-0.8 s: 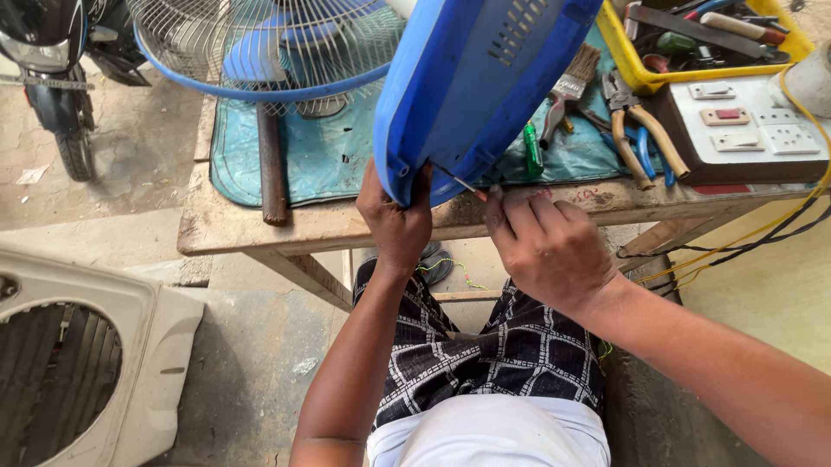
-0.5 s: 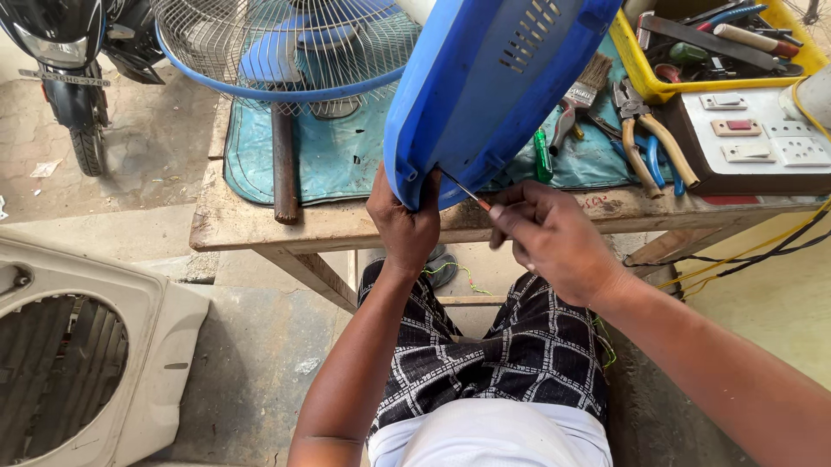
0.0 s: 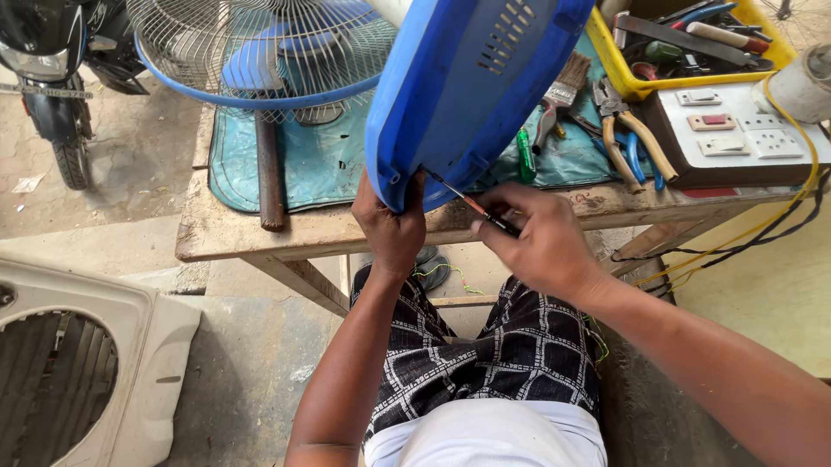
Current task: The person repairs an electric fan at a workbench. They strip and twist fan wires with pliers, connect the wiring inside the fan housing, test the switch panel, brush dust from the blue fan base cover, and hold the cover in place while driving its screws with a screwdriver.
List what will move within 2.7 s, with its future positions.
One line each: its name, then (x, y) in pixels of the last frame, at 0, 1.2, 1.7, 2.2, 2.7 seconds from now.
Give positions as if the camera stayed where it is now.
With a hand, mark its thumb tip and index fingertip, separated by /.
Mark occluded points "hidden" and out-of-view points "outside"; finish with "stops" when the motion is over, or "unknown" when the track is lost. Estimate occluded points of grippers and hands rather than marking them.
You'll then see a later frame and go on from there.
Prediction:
electric fan with blue base: (465, 80) (465, 75) (453, 65) (445, 71) (436, 64)
screwdriver with orange and black handle: (478, 209) (472, 208) (587, 222) (659, 166) (595, 102)
left hand: (417, 171)/(401, 162) (414, 173)/(398, 175) (412, 166)/(391, 171) (409, 174)/(387, 176) (391, 176)/(364, 168)
right hand: (483, 223)/(483, 201) (472, 227)/(470, 196) (589, 240)/(591, 220) (652, 192)/(654, 168) (575, 149)/(584, 109)

